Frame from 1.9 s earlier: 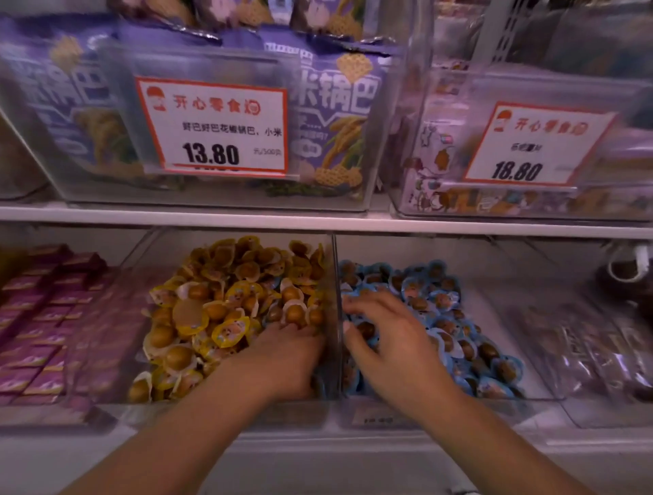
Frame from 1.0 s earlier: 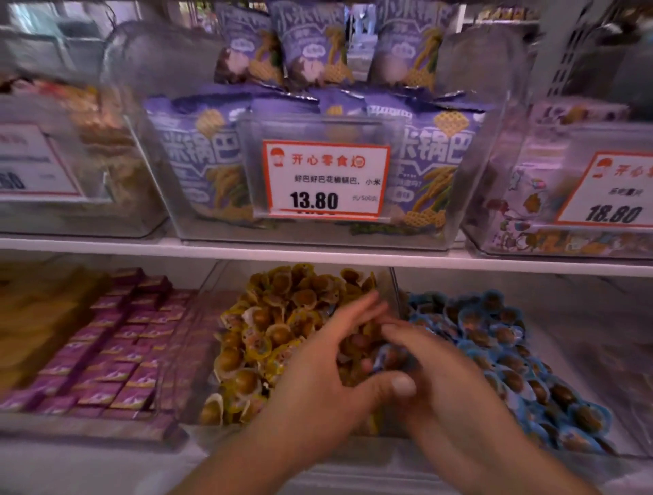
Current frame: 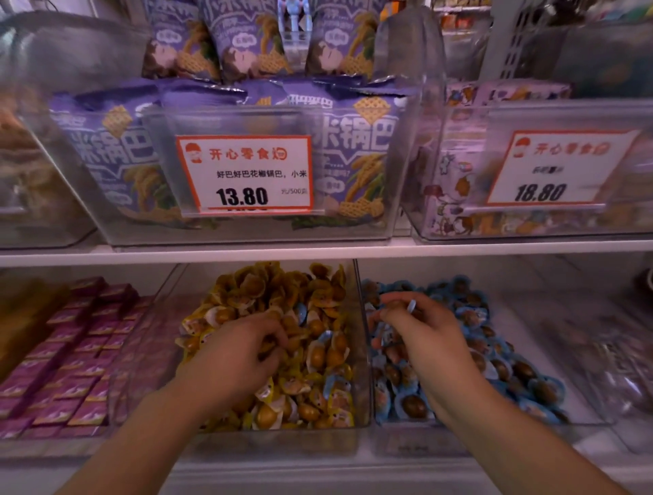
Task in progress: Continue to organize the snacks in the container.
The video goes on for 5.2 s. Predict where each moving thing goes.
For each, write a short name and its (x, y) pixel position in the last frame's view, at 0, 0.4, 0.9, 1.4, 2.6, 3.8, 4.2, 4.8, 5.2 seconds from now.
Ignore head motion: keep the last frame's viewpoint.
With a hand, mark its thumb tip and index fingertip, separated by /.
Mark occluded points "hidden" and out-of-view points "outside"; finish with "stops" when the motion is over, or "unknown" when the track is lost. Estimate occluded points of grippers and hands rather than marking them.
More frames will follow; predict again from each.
blue-wrapped egg-shaped snack: (410, 306) (402, 319) (398, 321) (409, 305) hidden hidden hidden hidden hidden
blue-wrapped egg-shaped snack: hidden hidden hidden hidden hidden hidden (204, 341) (187, 361) (134, 351)
blue-wrapped egg-shaped snack: hidden hidden hidden hidden hidden hidden hidden (290, 319) (267, 335)
left hand: (281, 353)/(286, 349) (340, 374)/(340, 329) (332, 376)/(329, 336) (323, 302)/(321, 293) (307, 361)/(304, 351) (213, 358)/(230, 334) (185, 334)/(200, 312) (169, 329)/(183, 326) (162, 326)/(181, 324)
right hand: (382, 306)/(378, 299) (375, 319)/(371, 309) (374, 322)/(369, 313) (388, 300)/(382, 292) (403, 285)/(385, 284) (271, 344)/(286, 345) (259, 287)/(255, 305) (283, 328)/(292, 323) (132, 384)/(141, 332)

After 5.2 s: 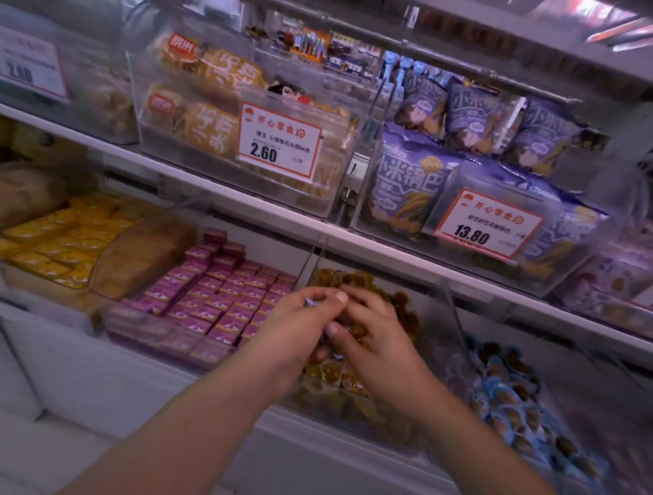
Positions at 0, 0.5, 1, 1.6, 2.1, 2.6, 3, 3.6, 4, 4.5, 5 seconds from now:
blue-wrapped egg-shaped snack: (311, 304) (298, 294) (348, 312) (505, 326) hidden hidden hidden hidden hidden hidden hidden
blue-wrapped egg-shaped snack: (374, 331) (346, 338) (397, 337) (497, 346) hidden hidden hidden hidden hidden hidden hidden
left hand: (341, 295)/(347, 298) (322, 294)/(332, 292) (366, 300)/(367, 291) (429, 336)/(433, 318) (419, 371)/(422, 364) (416, 350)/(409, 310) (403, 361)/(405, 331) (371, 353)/(396, 331) (389, 380)/(376, 317) (348, 332)/(353, 315) (353, 333)/(359, 328)
right hand: (325, 327)/(323, 293) (338, 352)/(338, 323) (405, 326)/(381, 321) (494, 326)/(487, 323) (501, 333)/(495, 320) (452, 353)/(446, 311) (448, 354)/(443, 315) (448, 355)/(444, 316) (450, 343)/(445, 311) (373, 348)/(366, 335) (369, 355)/(363, 345)

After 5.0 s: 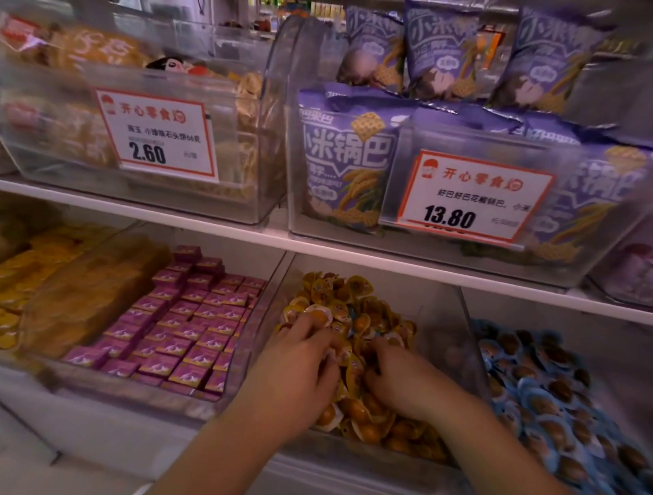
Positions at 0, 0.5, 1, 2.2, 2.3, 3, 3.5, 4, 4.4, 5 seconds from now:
blue-wrapped egg-shaped snack: hidden (399, 316) (310, 334) (261, 315) (266, 315) (307, 361) (382, 374) (528, 326) hidden hidden
blue-wrapped egg-shaped snack: hidden hidden hidden hidden hidden hidden hidden (451, 384) (451, 384) (353, 301)
left hand: (335, 353)/(344, 343) (340, 320)/(353, 310) (314, 314)/(329, 317) (259, 291)/(272, 295) (264, 293)/(279, 296) (321, 342)/(331, 345) (359, 302)/(381, 301) (406, 332)/(403, 317) (419, 373)/(412, 356) (329, 306)/(341, 283)
right hand: (364, 370)/(360, 358) (379, 326)/(372, 323) (376, 318)/(360, 312) (334, 289)/(324, 298) (333, 294)/(327, 300) (360, 393)/(362, 370) (403, 327)/(357, 331) (527, 299)/(518, 301) (582, 332)/(572, 330) (385, 350)/(379, 320)

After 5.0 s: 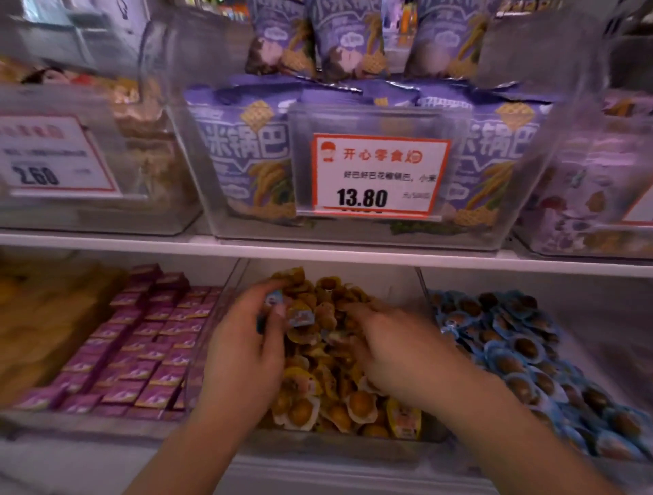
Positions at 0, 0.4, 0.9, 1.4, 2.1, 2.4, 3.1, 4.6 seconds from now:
blue-wrapped egg-shaped snack: (273, 299) (258, 310) (242, 321) (392, 319) hidden hidden hidden hidden
blue-wrapped egg-shaped snack: hidden hidden (344, 304) (412, 371) hidden hidden hidden hidden
left hand: (279, 305)/(289, 280) (272, 314)/(289, 304) (277, 324)/(286, 291) (397, 343)/(379, 273) (388, 375)/(377, 371) (341, 369)/(331, 368) (324, 351)/(285, 301) (296, 325)/(304, 312)
right hand: (347, 339)/(340, 309) (300, 343)/(281, 313) (340, 325)/(328, 310) (379, 319)/(372, 317) (542, 299)/(523, 292) (330, 315)/(323, 314) (318, 274)/(307, 288) (366, 344)/(343, 316)

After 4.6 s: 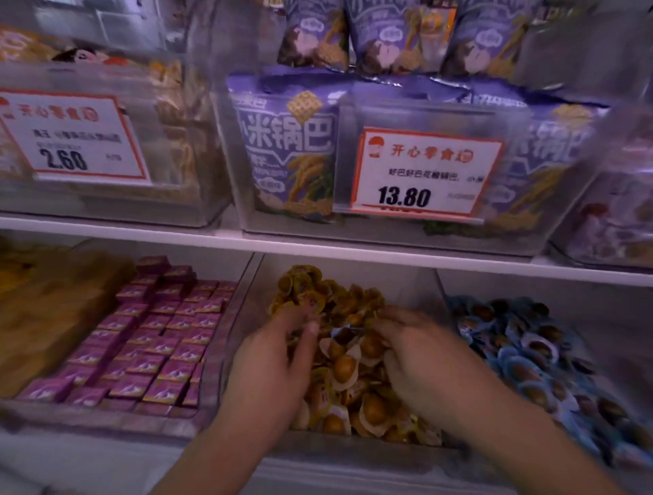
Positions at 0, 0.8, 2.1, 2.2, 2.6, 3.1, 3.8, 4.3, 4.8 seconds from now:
left hand: (314, 325)/(321, 311) (299, 315)/(306, 299) (370, 340)/(382, 327) (346, 339)/(356, 326) (218, 363)/(234, 331) (216, 358)/(231, 327) (220, 350)/(233, 319) (224, 346)/(238, 319) (248, 322)/(267, 310)
right hand: (384, 346)/(359, 317) (328, 360)/(317, 329) (530, 311)/(520, 308) (550, 304)/(533, 300) (315, 330)/(312, 305) (315, 289)/(307, 280) (309, 323)/(296, 320) (310, 337)/(297, 321) (314, 293)/(314, 279)

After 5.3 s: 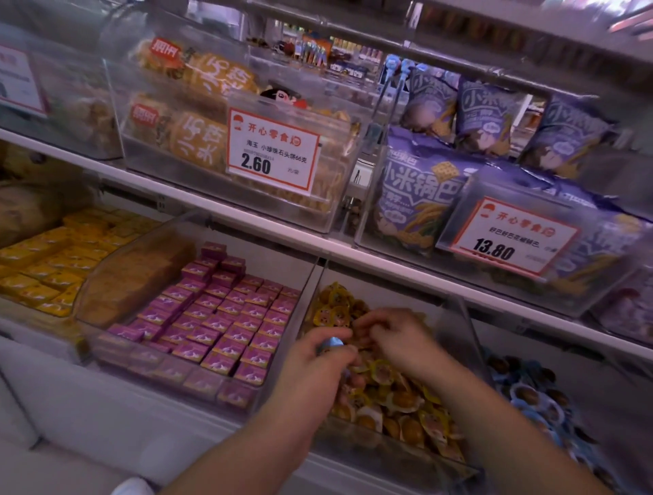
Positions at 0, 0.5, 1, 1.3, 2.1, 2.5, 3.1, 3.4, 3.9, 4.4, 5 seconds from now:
blue-wrapped egg-shaped snack: (332, 345) (288, 328) (281, 335) (279, 333) (288, 337) (320, 345) (466, 374) (515, 383) hidden hidden hidden
blue-wrapped egg-shaped snack: hidden hidden (323, 352) (323, 352) (330, 352) (370, 321) (497, 366) (592, 401) hidden hidden hidden
left hand: (350, 350)/(354, 333) (307, 331)/(318, 320) (281, 309)/(311, 317) (278, 306)/(310, 317) (284, 309)/(314, 320) (315, 323)/(342, 318) (486, 369)/(476, 310) (563, 429)/(538, 330) (439, 372)/(440, 367) (294, 336)/(296, 309) (306, 330)/(300, 297)
right hand: (369, 328)/(351, 332) (320, 363)/(313, 324) (331, 374)/(335, 358) (337, 353)/(358, 355) (324, 361)/(323, 347) (364, 319)/(370, 314) (465, 338)/(446, 328) (511, 380)/(510, 357) (620, 393)/(604, 385) (375, 404)/(354, 384) (352, 334)/(353, 313)

